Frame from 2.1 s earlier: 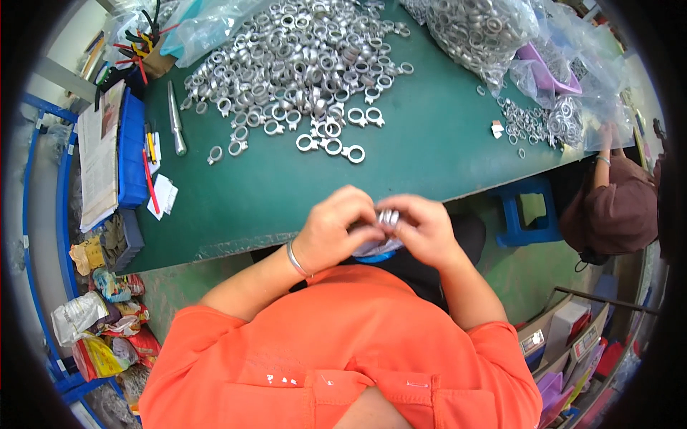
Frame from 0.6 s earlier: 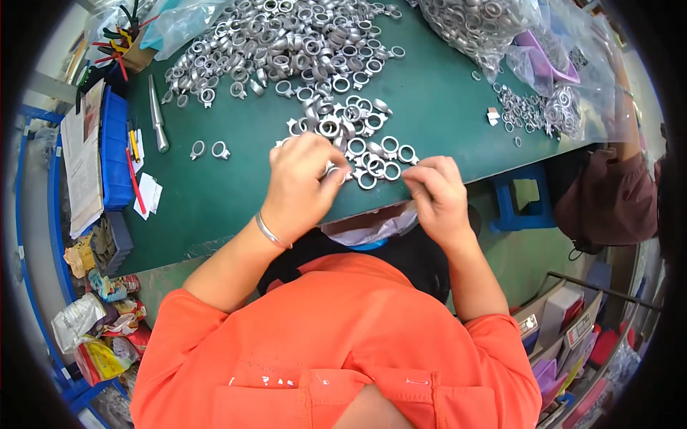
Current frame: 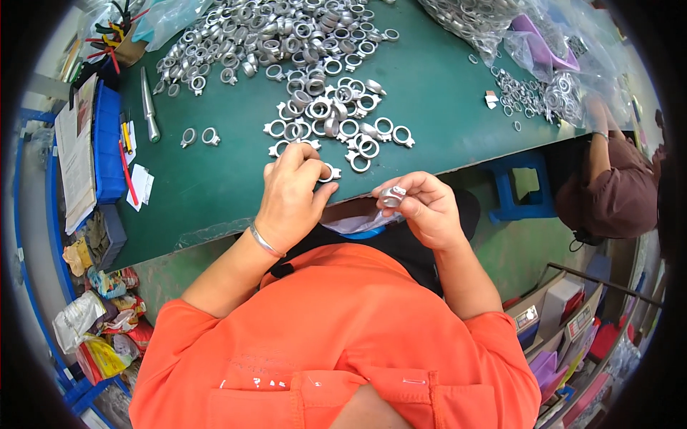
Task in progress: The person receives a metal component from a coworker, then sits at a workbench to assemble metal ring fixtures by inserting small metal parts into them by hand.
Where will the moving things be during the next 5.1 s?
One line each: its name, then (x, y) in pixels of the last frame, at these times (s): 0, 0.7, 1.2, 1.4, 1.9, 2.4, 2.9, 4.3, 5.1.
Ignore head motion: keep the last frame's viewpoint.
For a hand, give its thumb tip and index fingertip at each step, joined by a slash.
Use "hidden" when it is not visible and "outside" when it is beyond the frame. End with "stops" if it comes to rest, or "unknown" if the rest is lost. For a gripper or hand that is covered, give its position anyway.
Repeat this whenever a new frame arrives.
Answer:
silver metal ring: (393, 196) (390, 218) (393, 213) (444, 122) hidden hidden hidden hidden hidden
silver metal ring: (401, 135) (401, 135) (401, 135) (401, 135) (401, 135) (381, 183) (370, 203) hidden hidden
silver metal ring: (361, 163) (361, 163) (361, 163) (361, 163) (361, 163) (361, 163) (361, 163) (376, 199) hidden
silver metal ring: (368, 148) (368, 148) (368, 148) (368, 148) (368, 148) (368, 148) (368, 148) (368, 148) (378, 202)
left hand: (329, 187)/(324, 175) (351, 217)/(346, 196) (348, 202)/(346, 195) (323, 189)/(320, 186) (322, 176)/(319, 173) (354, 197)/(353, 188) (359, 217)/(362, 210) (326, 188)/(324, 185) (319, 189)/(316, 185)
right hand: (403, 198)/(394, 185) (393, 213)/(389, 206) (400, 206)/(393, 195) (452, 122)/(451, 113) (460, 47)/(452, 37) (390, 193)/(392, 188) (369, 217)/(371, 188) (380, 196)/(379, 191) (396, 213)/(394, 216)

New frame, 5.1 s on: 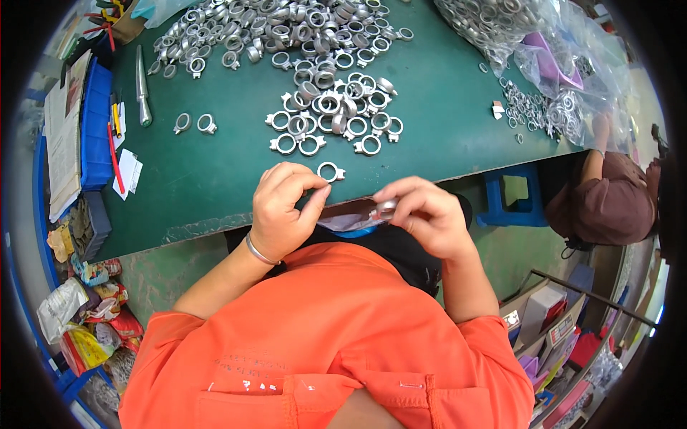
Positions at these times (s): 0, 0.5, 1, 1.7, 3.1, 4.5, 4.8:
silver metal ring: (370, 145) (377, 159) (382, 215) hidden hidden hidden hidden
silver metal ring: (380, 121) (380, 121) (380, 121) (400, 155) (404, 204) (359, 213) hidden
left hand: (320, 188)/(319, 183) (322, 187)/(320, 182) (322, 188)/(319, 184) (324, 190)/(324, 188) (331, 193)/(333, 179) (350, 221)/(341, 206) (345, 212)/(336, 206)
right hand: (398, 218)/(398, 222) (383, 170)/(382, 163) (396, 226)/(400, 227) (396, 165)/(403, 149) (404, 197)/(400, 189) (369, 212)/(372, 207) (405, 183)/(404, 177)

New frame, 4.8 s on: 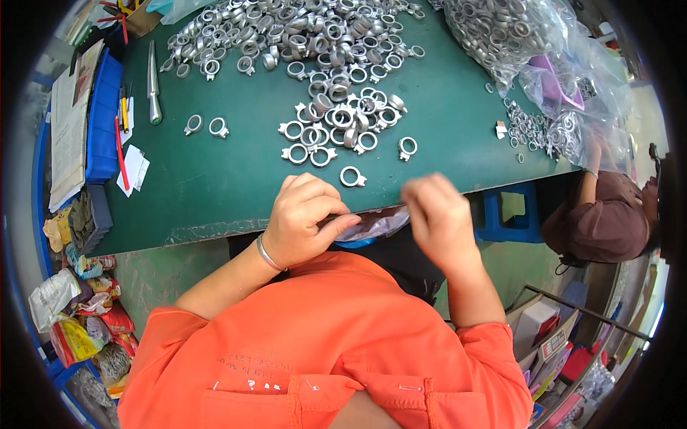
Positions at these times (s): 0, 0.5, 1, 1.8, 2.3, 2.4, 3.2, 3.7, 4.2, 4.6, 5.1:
bunch of silver metal rings: (342, 121) (342, 121) (342, 121) (347, 120) (354, 120) (352, 121) (368, 128) (372, 131) (371, 131) (364, 123) (360, 124)
silver metal ring: (408, 147) (407, 183) hidden hidden hidden hidden hidden hidden hidden hidden hidden
silver metal ring: hidden hidden hidden hidden hidden hidden (424, 140) (431, 172) (398, 214) hidden hidden
silver metal ring: hidden hidden hidden hidden hidden hidden (403, 157) (403, 157) (403, 157) (410, 168) (418, 203)
bin lined with a plastic bag: (374, 226) (374, 226) (374, 226) (353, 228) (377, 223) (374, 221) (387, 229) stops
left hand: (351, 222)/(343, 216) (342, 207)/(338, 205) (338, 198)/(336, 196) (304, 140)/(299, 101) (315, 165)/(310, 107) (324, 172)/(315, 101) (351, 165)/(353, 116) (348, 164)/(354, 117) (350, 162)/(353, 115) (375, 166)/(380, 152) (373, 207)/(377, 191)
right hand: (410, 196)/(410, 191) (407, 187)/(409, 175) (350, 191)/(357, 178) (381, 220)/(371, 213) (406, 242)/(407, 240) (390, 249)/(392, 247) (432, 151)/(425, 126) (418, 185)/(429, 163) (403, 227)/(400, 209) (403, 179)/(416, 168) (429, 207)/(419, 188)

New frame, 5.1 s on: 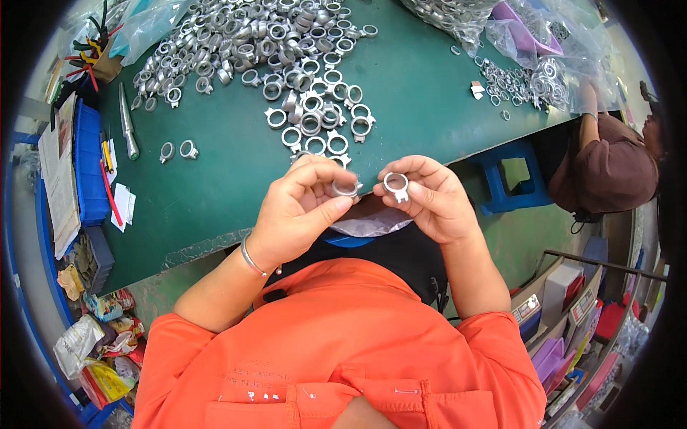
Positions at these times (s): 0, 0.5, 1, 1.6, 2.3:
silver metal ring: (396, 184) (348, 175) (366, 209) hidden hidden
silver metal ring: (345, 187) (333, 193) (351, 212) hidden hidden
silver metal ring: (336, 163) (336, 163) (336, 163) (307, 163) (340, 195)
silver metal ring: (337, 144) (337, 144) (337, 144) (338, 146) (362, 193)
left hand: (347, 198)/(349, 181) (322, 201)/(326, 195) (346, 223)/(341, 216) (311, 178)/(305, 163) (338, 212)/(338, 201)
right hand: (410, 186)/(396, 168) (348, 187)/(354, 176) (380, 216)/(387, 198) (343, 170)/(348, 155) (374, 204)/(360, 175)

